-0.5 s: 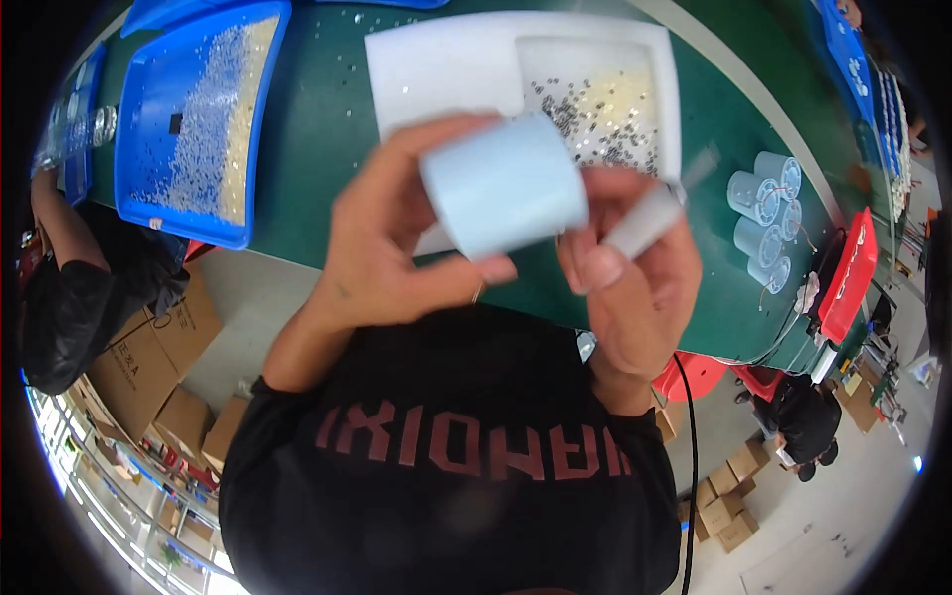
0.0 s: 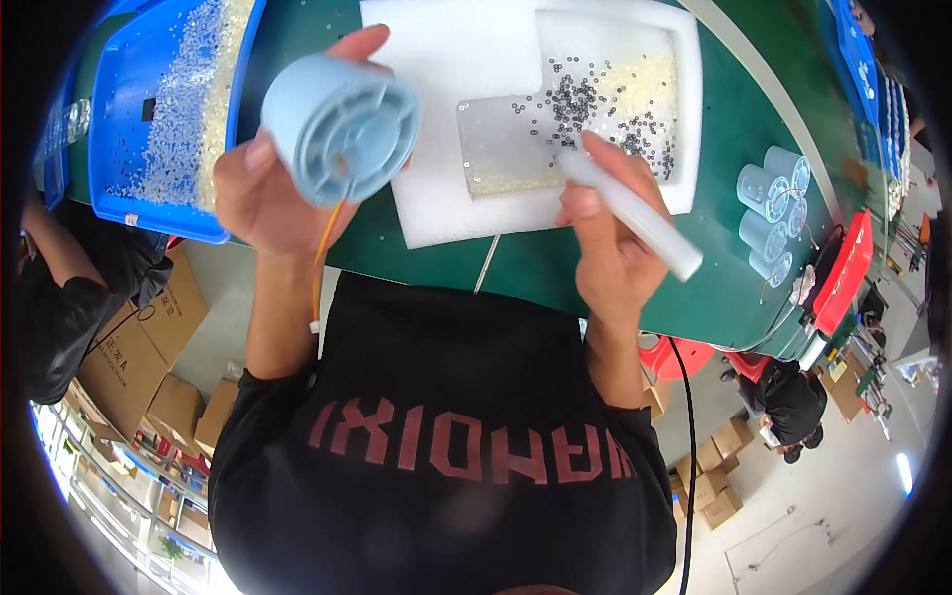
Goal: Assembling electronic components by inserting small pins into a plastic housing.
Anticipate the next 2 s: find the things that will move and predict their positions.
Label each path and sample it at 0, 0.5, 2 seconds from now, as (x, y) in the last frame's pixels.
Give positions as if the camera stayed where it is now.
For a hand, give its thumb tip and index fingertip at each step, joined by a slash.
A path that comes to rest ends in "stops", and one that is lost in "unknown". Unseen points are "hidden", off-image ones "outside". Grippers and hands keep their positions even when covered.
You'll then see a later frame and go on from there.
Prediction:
light blue cylindrical plastic housing with wires: (341, 128) (391, 104) (371, 116)
white pen-shaped pick-up tool: (629, 211) (584, 202) (624, 214)
left hand: (221, 152)/(371, 43) (291, 110)/(355, 48) (248, 117)/(351, 67)
right hand: (558, 200)/(583, 156) (528, 190)/(546, 163) (561, 182)/(588, 160)

